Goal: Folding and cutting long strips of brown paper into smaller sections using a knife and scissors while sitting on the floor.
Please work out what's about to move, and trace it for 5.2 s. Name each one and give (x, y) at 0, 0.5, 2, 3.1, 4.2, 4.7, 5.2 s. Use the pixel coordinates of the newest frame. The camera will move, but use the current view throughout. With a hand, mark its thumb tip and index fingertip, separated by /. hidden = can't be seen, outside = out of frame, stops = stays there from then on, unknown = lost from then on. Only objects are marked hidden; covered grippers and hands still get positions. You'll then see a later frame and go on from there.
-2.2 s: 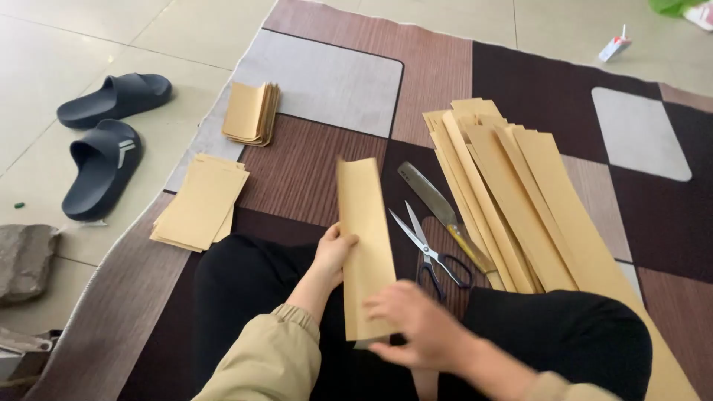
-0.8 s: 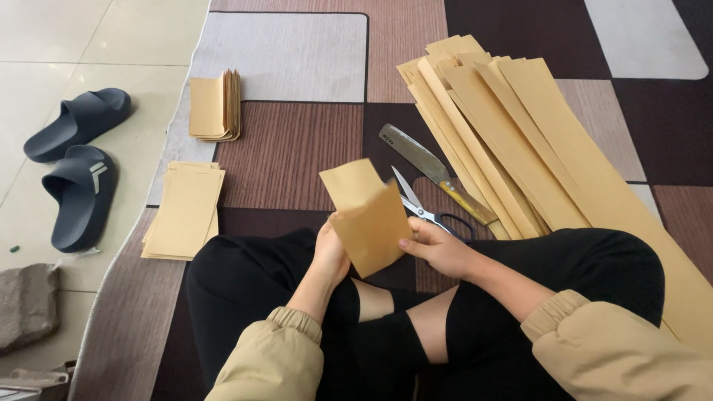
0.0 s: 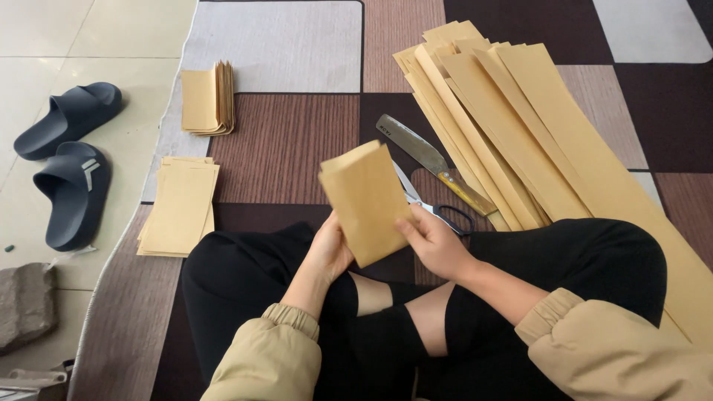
folded brown paper piece: (367, 204) (375, 205) (394, 194) (397, 243) (349, 200) (310, 170) (324, 151)
scissors with dark blue handles: (424, 207) (424, 207) (424, 207) (424, 207) (414, 212) (411, 201) (405, 193)
left hand: (356, 209)/(356, 194) (349, 198)/(368, 187) (344, 200)/(345, 199) (381, 216)/(380, 215) (325, 180)/(333, 177) (303, 165)/(301, 160) (322, 173)/(323, 158)
right hand: (388, 217)/(394, 231) (399, 215)/(397, 222) (444, 170)/(443, 169) (398, 200)/(401, 203) (410, 243)/(433, 214) (421, 229)/(407, 211) (432, 204)/(389, 230)

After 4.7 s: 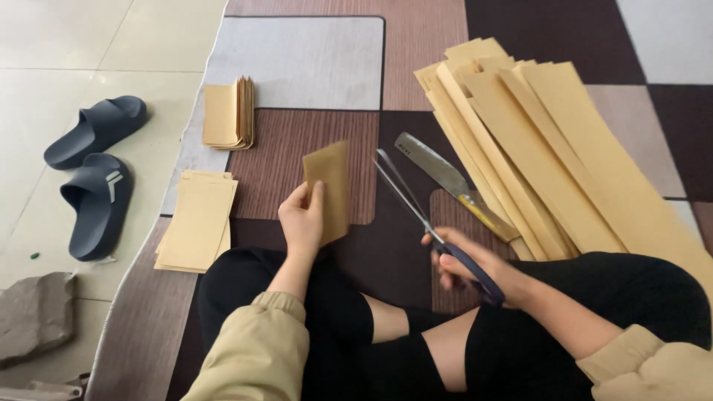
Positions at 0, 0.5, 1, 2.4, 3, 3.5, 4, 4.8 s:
folded brown paper piece: (329, 189) (345, 171) (345, 174) (381, 191) (377, 186) (376, 184) (388, 187) (406, 244)
scissors with dark blue handles: (436, 237) (423, 243) (418, 246) (430, 226) (427, 236) (424, 237) (435, 225) (434, 220)
left hand: (322, 185)/(319, 179) (341, 194)/(342, 179) (343, 198)/(346, 181) (383, 217)/(392, 207) (378, 214)/(384, 197) (379, 214)/(385, 195) (385, 216)/(391, 198) (390, 228)/(396, 233)
right hand: (442, 258)/(427, 237) (455, 233)/(409, 258) (447, 237)/(404, 264) (463, 220)/(412, 238) (445, 231)/(412, 249) (431, 242)/(415, 250) (436, 231)/(424, 240) (423, 232)/(427, 234)

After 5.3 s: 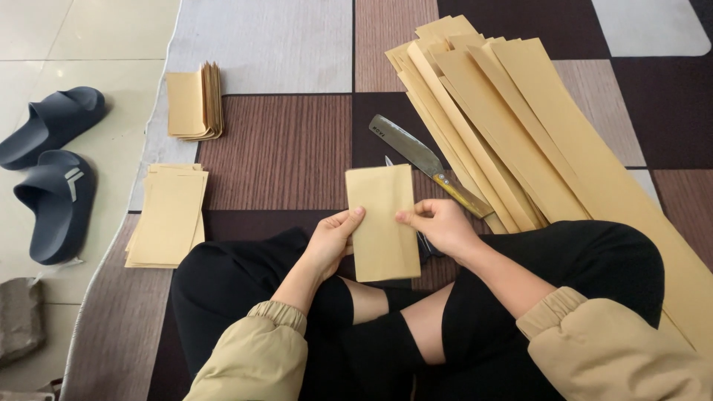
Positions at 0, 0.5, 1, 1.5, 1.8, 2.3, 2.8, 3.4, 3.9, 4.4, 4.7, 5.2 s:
folded brown paper piece: (383, 223) (367, 214) (374, 210) (370, 192) (370, 199) (214, 140) (171, 100) (186, 92) stops
left hand: (366, 207)/(373, 213) (345, 206)/(352, 206) (340, 196)/(351, 189) (348, 205)/(350, 190) (352, 221)/(350, 210) (203, 164)/(208, 168) (159, 129)/(162, 126) (264, 147)/(255, 122) (394, 265)/(393, 260) (361, 233)/(348, 240) (374, 343)/(369, 342) (416, 322)/(420, 304)
right hand: (397, 216)/(402, 218) (448, 157)/(449, 152) (412, 215)/(390, 221) (382, 220)/(392, 185) (382, 213)/(393, 220) (359, 223)/(360, 217) (353, 239)/(347, 240) (352, 238)/(346, 242) (408, 254)/(398, 251) (533, 354)/(516, 346) (405, 360)/(422, 339) (571, 278)/(569, 266)

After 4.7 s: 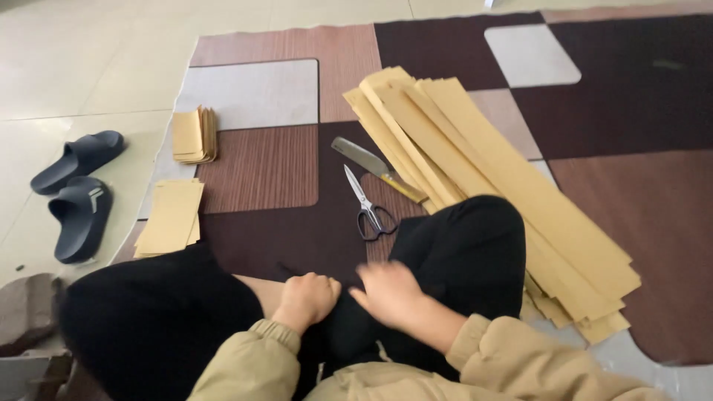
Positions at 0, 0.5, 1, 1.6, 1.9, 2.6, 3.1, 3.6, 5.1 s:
long brown paper strip: (485, 175) (485, 175) (488, 171) (437, 76) (339, 149) (575, 121) (530, 190) (495, 163) (495, 163)
long brown paper strip: (410, 154) (410, 154) (410, 154) (410, 154) (410, 154) (410, 154) (410, 154) (426, 167) (330, 218)
left hand: (329, 290)/(327, 294) (365, 279)/(369, 267) (346, 270)/(356, 270) (324, 195)/(347, 205) (277, 181)/(322, 189) (369, 259)/(357, 265) (378, 250)/(365, 268) (378, 257)/(374, 264) (311, 199)/(336, 200)
right hand: (349, 292)/(363, 278) (453, 211)/(457, 208) (487, 169)/(500, 179) (407, 111)/(406, 116) (330, 189)/(334, 192) (603, 126)/(610, 126) (504, 204)/(507, 206) (431, 168)/(434, 177) (333, 244)/(325, 232)

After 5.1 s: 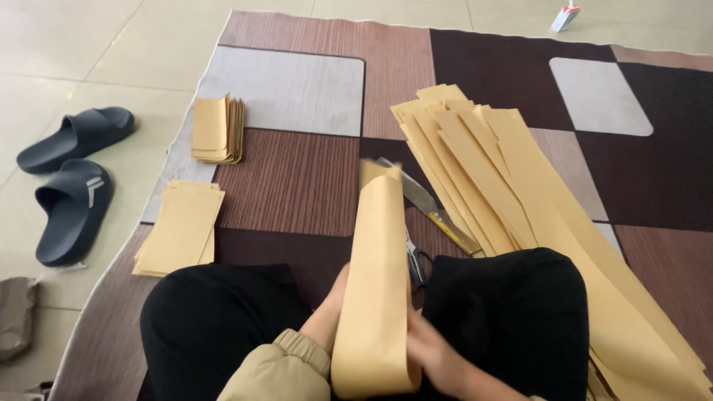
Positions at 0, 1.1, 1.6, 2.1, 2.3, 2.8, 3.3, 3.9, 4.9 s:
long brown paper strip: (377, 278) (407, 253) (406, 252) (420, 231) (427, 228) (435, 232) (436, 230) (402, 218) (395, 214)
left hand: (358, 252)/(382, 252) (398, 265)/(408, 255) (399, 270)/(408, 259) (402, 268)/(417, 268) (404, 278)/(421, 280) (407, 299)/(412, 321) (414, 325)/(433, 314) (366, 126)/(381, 115) (360, 151)/(368, 122)
right hand: (390, 330)/(373, 300) (422, 150)/(422, 156) (418, 163)/(419, 171) (442, 131)/(447, 138) (452, 124)/(455, 131) (459, 117)/(464, 116) (456, 117)/(472, 103) (421, 129)/(439, 111) (413, 142)/(423, 119)

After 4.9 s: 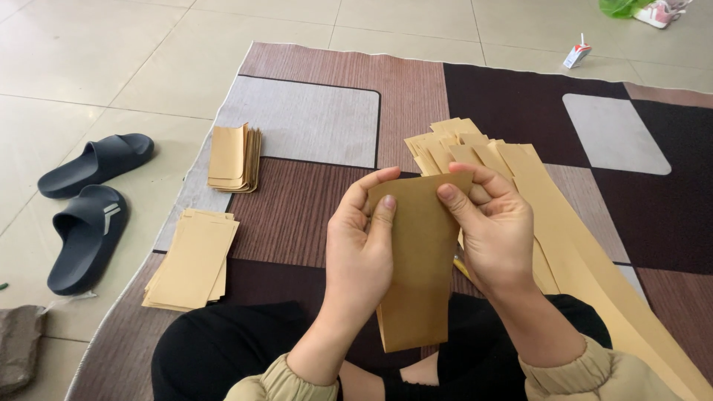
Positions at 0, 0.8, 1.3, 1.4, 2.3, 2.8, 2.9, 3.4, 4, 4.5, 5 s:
long brown paper strip: (418, 258) (419, 268) (426, 236) (433, 256) (397, 255) (387, 257) (385, 258) (393, 255) (396, 236) stops
left hand: (388, 199)/(397, 170) (389, 211)/(406, 187) (428, 242)/(420, 193) (425, 274)/(421, 239) (281, 241)/(295, 253) (274, 234)/(284, 247) (270, 234)/(279, 249) (279, 236)/(290, 248) (311, 245)/(300, 227) (308, 245)/(296, 222) (298, 242)/(297, 222)
right hand: (440, 189)/(450, 166) (442, 194)/(457, 168) (445, 202)/(437, 203) (488, 176)/(473, 185) (501, 225)/(494, 231) (486, 235)/(481, 238) (485, 236)/(479, 240) (494, 235)/(489, 239) stops

